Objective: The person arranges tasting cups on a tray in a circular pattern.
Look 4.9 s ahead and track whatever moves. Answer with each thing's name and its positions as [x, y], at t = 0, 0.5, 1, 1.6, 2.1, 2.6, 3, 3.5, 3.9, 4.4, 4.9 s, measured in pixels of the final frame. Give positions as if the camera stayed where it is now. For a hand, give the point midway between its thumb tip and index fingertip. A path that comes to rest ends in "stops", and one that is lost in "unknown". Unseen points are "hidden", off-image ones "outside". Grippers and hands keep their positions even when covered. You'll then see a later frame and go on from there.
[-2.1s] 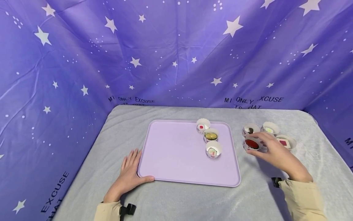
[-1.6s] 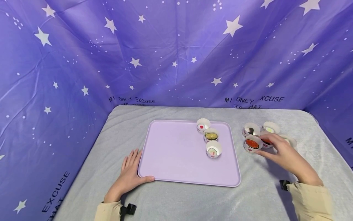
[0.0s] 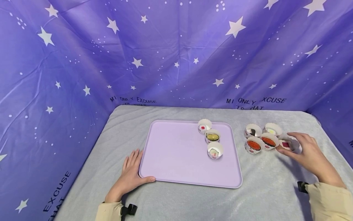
paper cup with red-centered square sushi roll: [287, 144] [287, 144] [287, 145] [289, 145] [294, 143] [291, 139] [286, 139] [274, 139] [266, 139] [257, 140] [245, 140]
right hand: [288, 142] [289, 141] [287, 143] [290, 144] [295, 143] [294, 140] [289, 138] [276, 138] [268, 139] [257, 139] [246, 139]

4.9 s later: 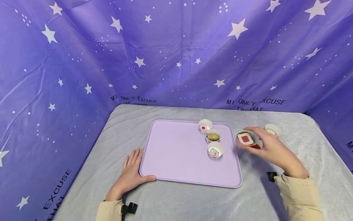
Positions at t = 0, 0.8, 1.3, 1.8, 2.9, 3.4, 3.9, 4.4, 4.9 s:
paper cup with red-centered square sushi roll: [245, 139] [229, 138] [220, 140] [210, 144] [200, 151] [199, 153] [200, 154] [201, 156] [202, 157]
right hand: [246, 139] [229, 140] [221, 142] [210, 145] [200, 153] [200, 154] [200, 157] [202, 158] [203, 158]

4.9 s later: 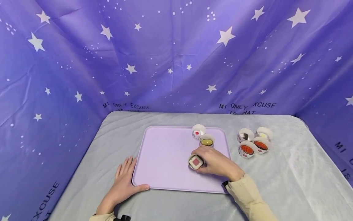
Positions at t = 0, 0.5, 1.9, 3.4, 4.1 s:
right hand: [197, 164] [197, 165] [206, 160] [246, 147] [260, 144]

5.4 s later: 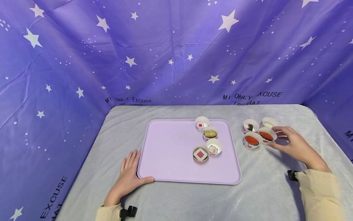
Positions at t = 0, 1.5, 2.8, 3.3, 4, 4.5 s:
paper cup with orange roe sushi: [267, 136] [271, 136] [262, 129] [250, 128] [234, 128] [223, 130]
right hand: [274, 137] [274, 134] [265, 127] [252, 126] [236, 126] [225, 129]

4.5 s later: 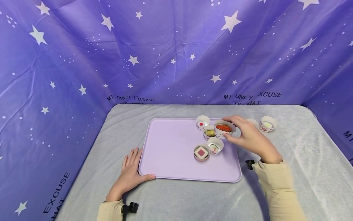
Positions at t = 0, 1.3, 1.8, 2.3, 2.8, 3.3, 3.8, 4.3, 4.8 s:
paper cup with orange roe sushi: [224, 129] [191, 140] [186, 145] [185, 150] stops
right hand: [226, 128] [192, 139] [187, 145] [185, 149] [186, 151] [187, 153] [194, 148] [209, 142] [226, 141]

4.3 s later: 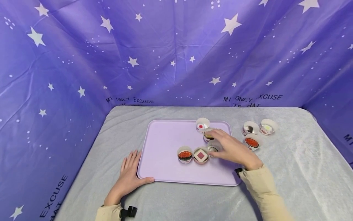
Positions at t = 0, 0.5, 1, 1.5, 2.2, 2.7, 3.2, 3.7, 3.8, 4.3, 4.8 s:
right hand: [209, 144] [226, 144] [238, 144] [244, 144] [250, 143] [254, 142] [256, 142] [256, 143] [256, 144] [253, 142] [252, 140]

